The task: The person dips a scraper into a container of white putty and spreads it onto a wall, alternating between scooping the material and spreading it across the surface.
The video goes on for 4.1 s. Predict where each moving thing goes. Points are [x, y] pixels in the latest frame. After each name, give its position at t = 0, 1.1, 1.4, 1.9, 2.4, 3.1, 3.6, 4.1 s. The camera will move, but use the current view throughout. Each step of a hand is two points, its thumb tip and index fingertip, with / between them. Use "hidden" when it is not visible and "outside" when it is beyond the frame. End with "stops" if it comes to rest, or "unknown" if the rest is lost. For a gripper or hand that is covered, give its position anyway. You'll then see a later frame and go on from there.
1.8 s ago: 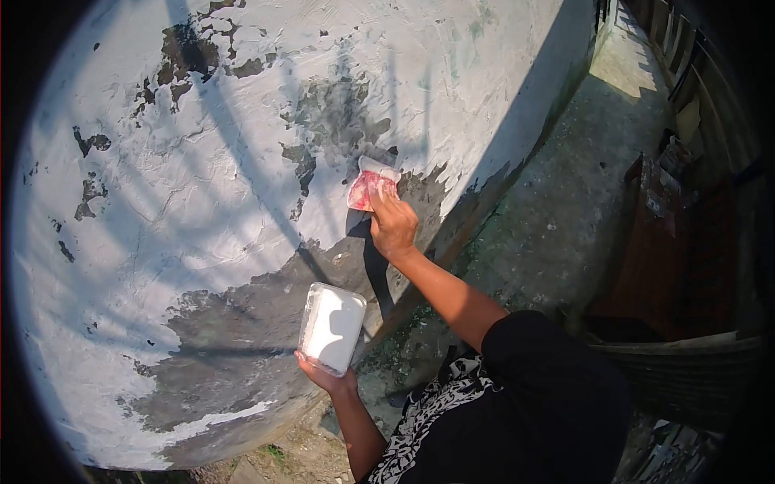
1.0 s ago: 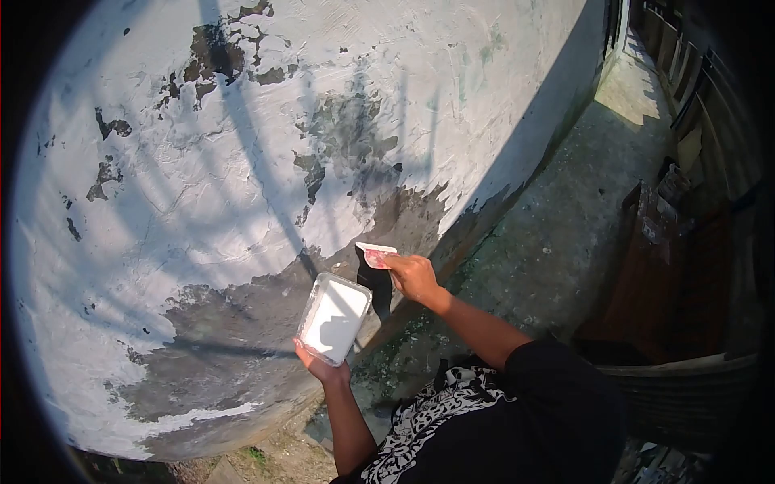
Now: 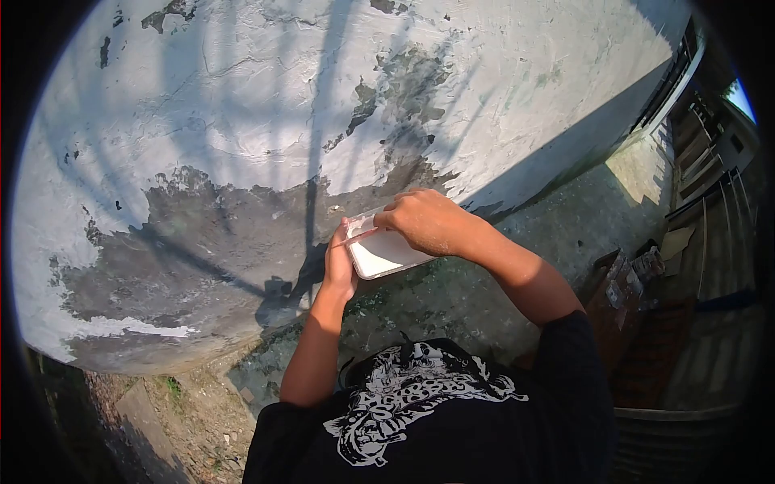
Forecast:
red plastic scraper: [367, 230] [392, 164] [409, 78] [387, 135] [382, 131] [380, 107] [387, 105] [431, 89]
clear rectangular container of white putty: [387, 246] [376, 238] [343, 249] [313, 266] [322, 267] [309, 267] [302, 271] [304, 274]
left hand: [339, 219]/[367, 220] [318, 226]/[343, 218] [283, 254]/[308, 242] [261, 282]/[284, 263] [267, 282]/[290, 265] [259, 282]/[281, 262] [253, 287]/[274, 267] [259, 290]/[279, 270]
right hand: [401, 227]/[389, 225] [403, 166]/[392, 155] [413, 104]/[408, 84] [386, 154]/[378, 134] [383, 161]/[369, 142] [391, 109]/[396, 114] [388, 127]/[378, 104] [423, 114]/[421, 95]

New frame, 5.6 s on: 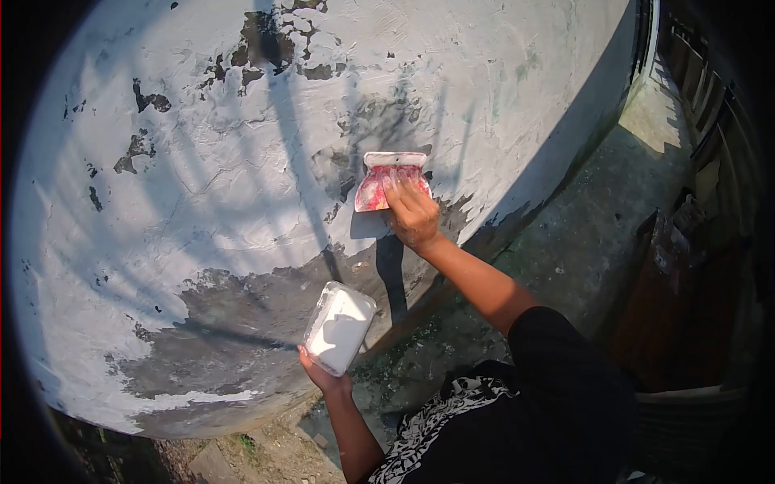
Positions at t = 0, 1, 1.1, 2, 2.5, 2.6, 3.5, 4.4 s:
red plastic scraper: [394, 181] [404, 244] [391, 282] [361, 280] [416, 165] [400, 183] [444, 156] [424, 169]
clear rectangular container of white putty: [339, 328] [387, 294] [391, 291] [360, 313] [374, 300] [369, 304] [364, 315] [363, 316]
left hand: [297, 347]/[314, 327] [332, 309]/[351, 295] [336, 304]/[355, 290] [313, 322]/[330, 307] [325, 315]/[346, 297] [318, 321]/[337, 306] [316, 332]/[335, 314] [316, 335]/[336, 315]
right hand: [397, 201]/[390, 184] [428, 248]/[417, 237] [417, 273]/[407, 265] [368, 280]/[362, 275] [424, 192]/[422, 169] [405, 203]/[400, 182] [443, 181]/[447, 161] [423, 195]/[422, 179]

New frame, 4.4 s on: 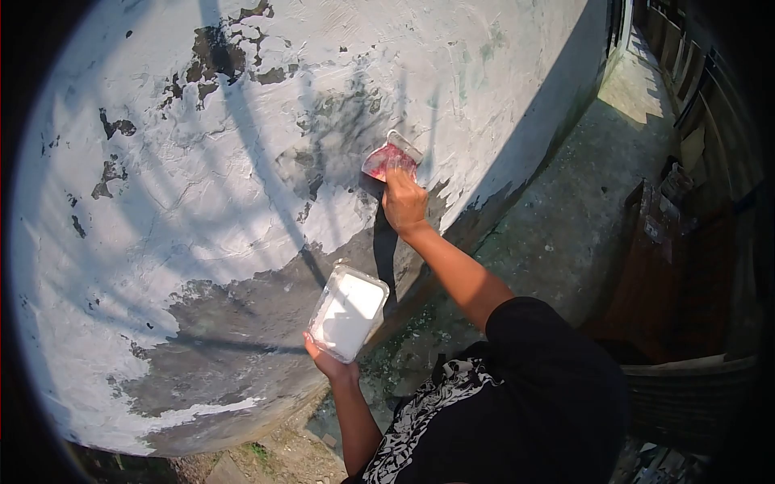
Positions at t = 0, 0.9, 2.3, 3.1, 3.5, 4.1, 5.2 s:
red plastic scraper: [392, 159] [372, 155] [309, 287] [292, 325] [347, 308] [418, 265] [402, 228]
clear rectangular container of white putty: [348, 312] [349, 314] [325, 329] [326, 333] [346, 321] [376, 301] [344, 313]
left hand: [303, 335]/[320, 314] [306, 336]/[323, 315] [285, 322]/[304, 314] [286, 313]/[308, 311] [310, 303]/[332, 300] [328, 290]/[352, 282] [301, 309]/[322, 300]
right hand: [394, 185]/[392, 169] [370, 187]/[369, 163] [318, 291]/[317, 274] [303, 336]/[301, 325] [349, 318]/[353, 298] [433, 262]/[426, 252] [407, 248]/[410, 233]

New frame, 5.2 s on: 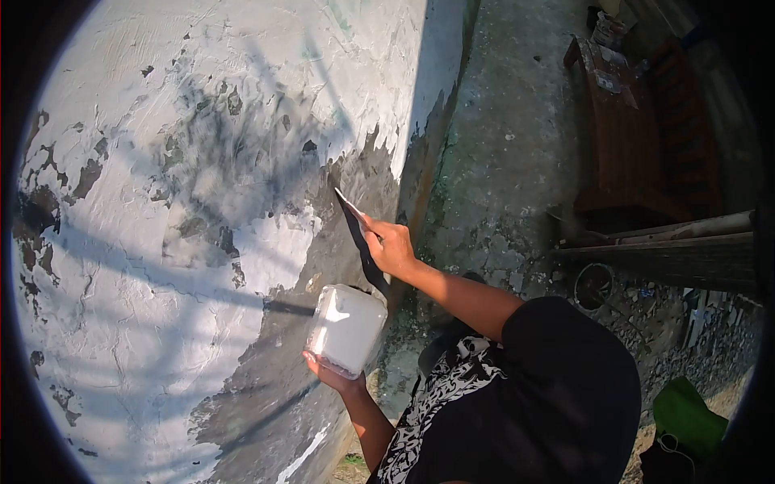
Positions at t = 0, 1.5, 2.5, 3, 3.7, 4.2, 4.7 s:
red plastic scraper: [354, 211] [380, 188] [393, 174] [376, 173] [362, 214] [374, 156] [402, 136]
clear rectangular container of white putty: [346, 330] [346, 315] [358, 306] [358, 306] [352, 311] [366, 310] [347, 314]
left hand: [304, 354]/[318, 330] [304, 341]/[318, 316] [315, 333]/[329, 309] [315, 333]/[330, 307] [312, 339]/[325, 316] [319, 341]/[334, 315] [298, 347]/[310, 321]
right hand: [370, 229]/[365, 210] [387, 206]/[384, 193] [390, 186]/[391, 177] [378, 190]/[380, 172] [383, 229]/[372, 215] [377, 173]/[376, 156] [401, 146]/[399, 144]

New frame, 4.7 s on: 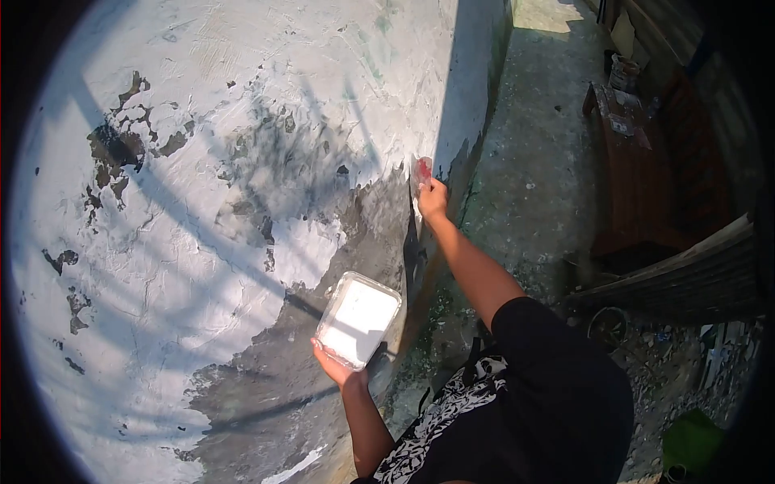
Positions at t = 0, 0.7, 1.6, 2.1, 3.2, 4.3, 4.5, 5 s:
red plastic scraper: [423, 173] [409, 178] [342, 314] [354, 323] [351, 256] [379, 219] [398, 172] [392, 177]
clear rectangular container of white putty: [358, 319] [374, 302] [387, 296] [394, 307] [352, 336] [354, 327] [362, 323] [363, 302]
left hand: [309, 340]/[324, 322] [333, 324]/[345, 304] [336, 306]/[357, 291] [338, 304]/[363, 289] [306, 356]/[324, 341] [309, 344]/[326, 325] [316, 342]/[334, 321] [312, 316]/[330, 298]
right hand: [421, 182]/[420, 180] [412, 193]/[410, 183] [363, 306]/[350, 300] [375, 324]/[369, 314] [373, 270]/[361, 253] [392, 247]/[384, 228] [398, 196]/[399, 174] [397, 202]/[392, 181]

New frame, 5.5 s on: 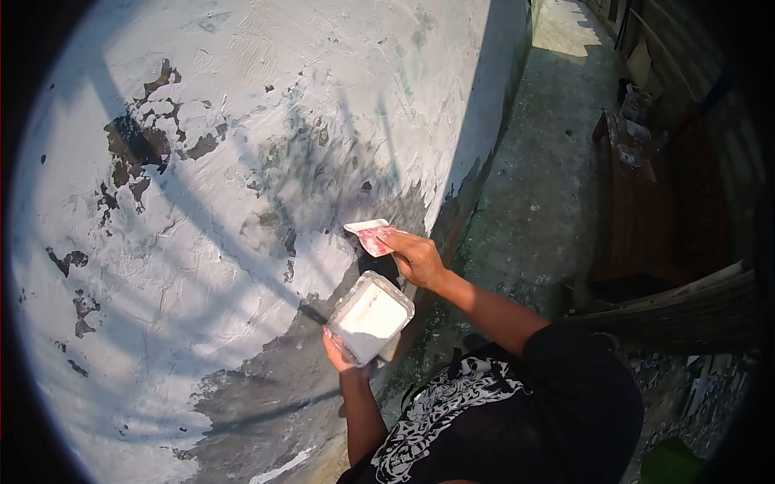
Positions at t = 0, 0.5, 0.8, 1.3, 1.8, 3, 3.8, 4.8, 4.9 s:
red plastic scraper: [373, 236] [370, 247] [390, 219] [401, 241] [407, 193] [393, 208] [526, 157] [529, 37] [529, 37]
clear rectangular container of white putty: [369, 318] [361, 344] [353, 371] [363, 369] [361, 366] [384, 303] [523, 162] [517, 75] [514, 75]
left hand: [321, 326]/[341, 310] [314, 353]/[335, 338] [305, 376]/[326, 361] [319, 384]/[337, 368] [326, 389]/[335, 369] [338, 312]/[359, 297] [477, 150]/[496, 149] [485, 68]/[499, 69] [479, 72]/[492, 72]
right hand: [396, 253]/[383, 235] [394, 267]/[384, 250] [391, 237]/[392, 217] [400, 257]/[399, 243] [404, 213]/[401, 201] [400, 221]/[396, 222] [554, 152]/[540, 146] [537, 38]/[531, 34] [535, 37]/[530, 34]

